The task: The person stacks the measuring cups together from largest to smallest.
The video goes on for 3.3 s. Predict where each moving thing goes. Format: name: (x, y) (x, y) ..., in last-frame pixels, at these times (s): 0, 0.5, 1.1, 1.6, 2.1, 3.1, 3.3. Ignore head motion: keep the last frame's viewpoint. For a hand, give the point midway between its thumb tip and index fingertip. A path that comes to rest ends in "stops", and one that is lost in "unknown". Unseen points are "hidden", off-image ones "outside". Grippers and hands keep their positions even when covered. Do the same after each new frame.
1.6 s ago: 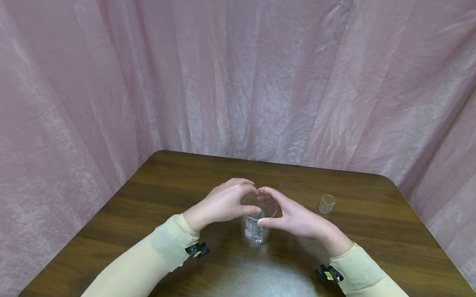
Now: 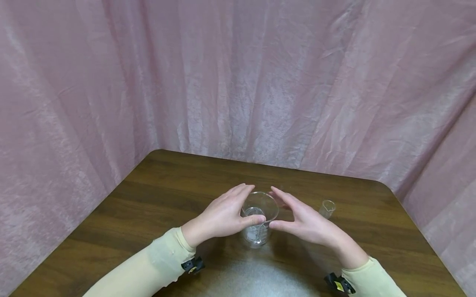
right hand: (268, 203) (277, 202) (289, 196) (301, 193) (310, 193) (322, 200) (323, 201)

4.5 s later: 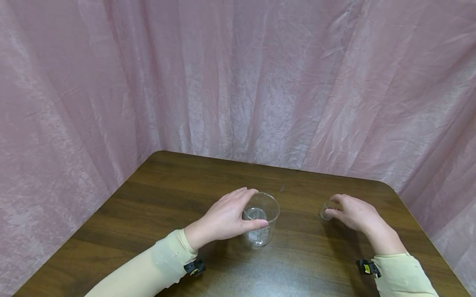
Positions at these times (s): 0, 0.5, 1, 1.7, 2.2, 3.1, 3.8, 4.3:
small clear glass measuring cup: (328, 211) (328, 212) (328, 211) (328, 211) (327, 210) (320, 205) (313, 203) (305, 198)
right hand: (326, 205) (326, 206) (326, 207) (325, 208) (324, 206) (316, 200) (309, 199) (301, 194)

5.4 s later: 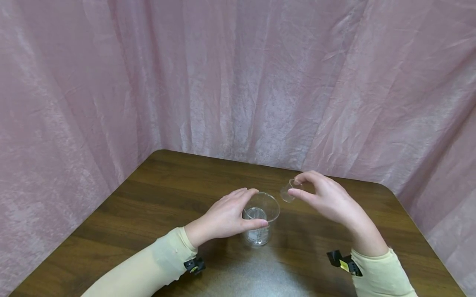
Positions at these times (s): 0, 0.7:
small clear glass measuring cup: (291, 191) (279, 189)
right hand: (288, 187) (276, 185)

